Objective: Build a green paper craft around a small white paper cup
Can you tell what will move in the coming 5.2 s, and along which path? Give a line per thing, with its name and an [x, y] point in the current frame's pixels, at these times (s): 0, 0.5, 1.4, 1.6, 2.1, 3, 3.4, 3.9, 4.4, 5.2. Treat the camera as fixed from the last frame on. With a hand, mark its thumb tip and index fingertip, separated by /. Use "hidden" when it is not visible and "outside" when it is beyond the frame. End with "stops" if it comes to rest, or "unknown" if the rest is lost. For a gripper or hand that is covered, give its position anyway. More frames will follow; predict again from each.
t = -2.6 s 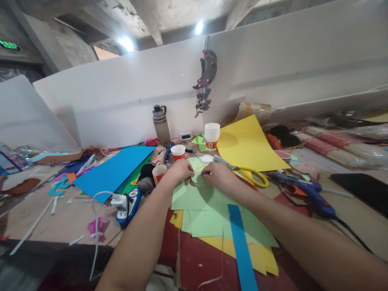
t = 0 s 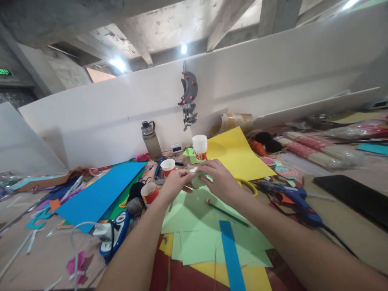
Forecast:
small green paper circle: [198, 180] [204, 174] [187, 169] [186, 167] [181, 168] stops
white paper cup bottom disc: [193, 171] [195, 189] [192, 193] stops
red-handled scissors: [224, 191] [224, 191] [220, 184] [220, 183] [207, 173] [212, 191] stops
left hand: [197, 173]/[197, 179] [195, 180]/[193, 187] [190, 167]/[185, 165] [186, 164]/[184, 164] [183, 164]/[180, 162] [187, 164]/[182, 166] stops
right hand: [201, 175]/[195, 172] [206, 168]/[208, 169] [235, 191]/[227, 188] [232, 186]/[228, 179] [207, 179]/[201, 161] [199, 190]/[196, 185] [199, 188]/[198, 188] [200, 191]/[200, 191] [200, 190]/[201, 191] [200, 190]/[204, 194]

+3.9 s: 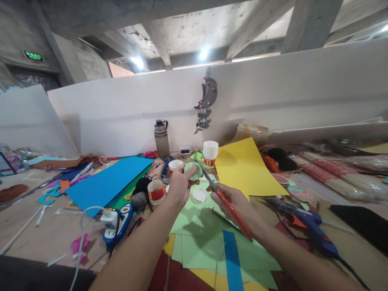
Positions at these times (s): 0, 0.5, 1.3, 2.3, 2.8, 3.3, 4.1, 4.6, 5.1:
left hand: [200, 166]/[196, 166] [203, 168]/[199, 168] [200, 167]/[197, 166] [203, 169]/[200, 168] [201, 169]/[197, 168] [205, 171]/[202, 171] stops

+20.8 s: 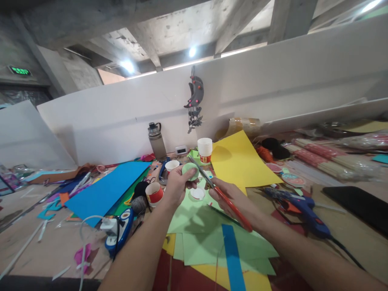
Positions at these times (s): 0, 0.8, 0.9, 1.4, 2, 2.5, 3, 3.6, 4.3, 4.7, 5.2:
small green paper circle: [190, 171] [187, 169] [188, 170] [191, 172] [189, 171] [188, 170] [197, 178] [196, 179] [190, 173] [183, 170] [179, 166]
white paper cup bottom disc: [197, 193] [197, 193] [197, 193] [197, 193] [197, 193] [197, 193] [197, 193] [203, 192] [204, 182] [198, 191] [204, 192]
left hand: [196, 168]/[196, 172] [194, 166]/[193, 170] [195, 167]/[194, 170] [199, 169]/[196, 172] [197, 169]/[194, 171] [196, 169]/[193, 170] [201, 175]/[199, 181] [198, 176]/[193, 181] [192, 170]/[189, 172] [184, 168]/[184, 169] [184, 164]/[180, 165]
right hand: [206, 191]/[210, 194] [205, 193]/[209, 195] [206, 191]/[209, 194] [207, 191]/[210, 194] [207, 190]/[210, 194] [207, 192]/[213, 197] [220, 188]/[223, 187] [210, 186]/[206, 183] [208, 179]/[205, 175] [201, 184]/[195, 176] [200, 195]/[208, 198]

